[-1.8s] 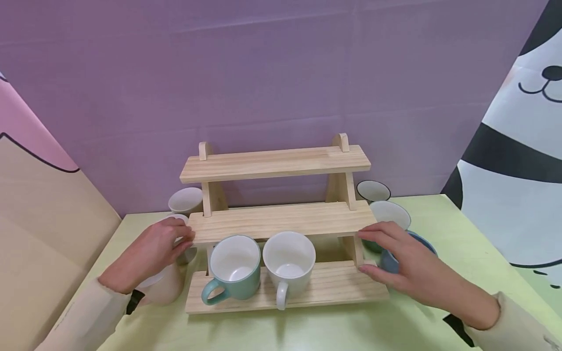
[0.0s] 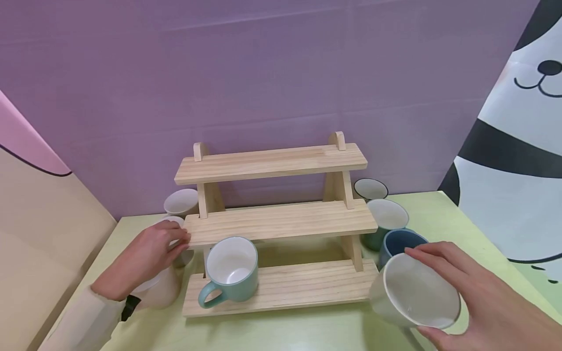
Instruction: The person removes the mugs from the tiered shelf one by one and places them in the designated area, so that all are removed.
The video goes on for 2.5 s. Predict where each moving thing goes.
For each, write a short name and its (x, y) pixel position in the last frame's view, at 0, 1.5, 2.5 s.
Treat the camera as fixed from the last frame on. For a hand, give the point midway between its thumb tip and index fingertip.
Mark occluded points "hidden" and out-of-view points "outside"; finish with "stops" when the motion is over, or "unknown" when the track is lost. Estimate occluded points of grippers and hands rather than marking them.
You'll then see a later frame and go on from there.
white mug: (415, 292) (430, 309) (431, 309)
right hand: (411, 289) (438, 297) (376, 217)

